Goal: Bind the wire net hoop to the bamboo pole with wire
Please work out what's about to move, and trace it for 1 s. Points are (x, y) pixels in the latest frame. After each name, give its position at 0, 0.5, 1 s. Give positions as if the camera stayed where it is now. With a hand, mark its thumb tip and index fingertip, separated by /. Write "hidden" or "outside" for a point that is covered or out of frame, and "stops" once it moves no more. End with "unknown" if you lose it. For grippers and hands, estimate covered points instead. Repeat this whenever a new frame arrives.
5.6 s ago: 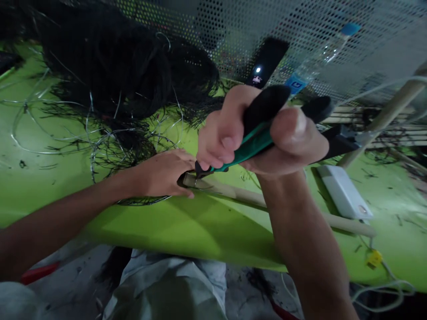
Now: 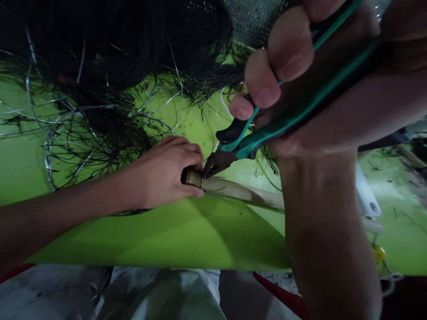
green and black pliers: (294, 98) (327, 97) hidden
bamboo pole: (274, 201) (263, 202) (345, 253)
wire hoop with black net: (107, 160) (105, 157) (83, 163)
left hand: (201, 192)/(196, 177) (202, 192)/(197, 176) (232, 186)/(241, 127)

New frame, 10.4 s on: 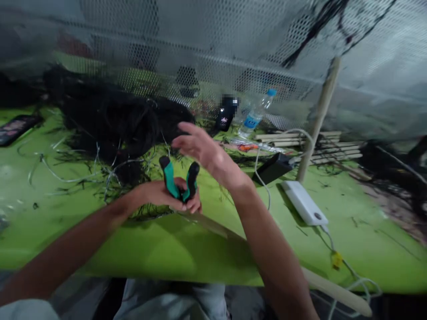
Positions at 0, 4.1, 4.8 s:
green and black pliers: (180, 185) (188, 168) (230, 178)
bamboo pole: (250, 247) hidden (236, 231)
right hand: (205, 145)/(178, 126) (170, 175)/(182, 145) (236, 172)/(226, 144)

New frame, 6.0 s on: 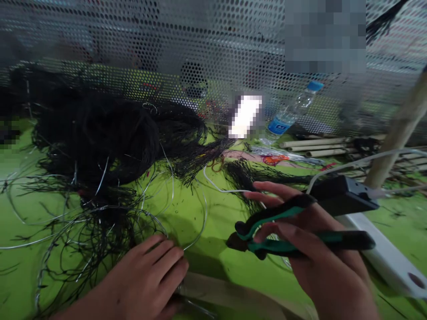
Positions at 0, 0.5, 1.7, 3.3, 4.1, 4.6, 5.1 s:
green and black pliers: (290, 227) (283, 241) (274, 281) hidden outside outside (277, 266)
bamboo pole: (280, 308) (294, 318) outside (268, 319) outside outside outside
wire hoop with black net: (100, 253) (96, 264) (90, 260) (87, 260) (74, 278) (77, 267) (94, 268)
left hand: (194, 297)/(187, 265) (190, 299)/(188, 281) (175, 299)/(183, 256) (173, 288)/(169, 276) (168, 294)/(165, 286) (171, 292)/(168, 273) (173, 282)/(180, 269)
right hand: (279, 216)/(268, 188) (291, 228)/(269, 195) unknown

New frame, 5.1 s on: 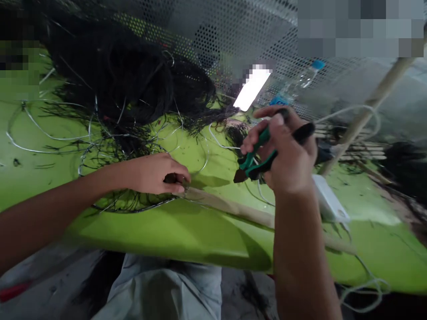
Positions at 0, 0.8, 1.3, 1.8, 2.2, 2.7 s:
green and black pliers: (267, 149) (220, 167) stops
bamboo pole: (264, 219) (269, 214) (273, 211) stops
wire hoop with black net: (127, 169) (132, 170) (136, 172) (139, 170) (137, 170) (137, 177)
right hand: (274, 114)/(258, 118) (203, 163)/(203, 151) stops

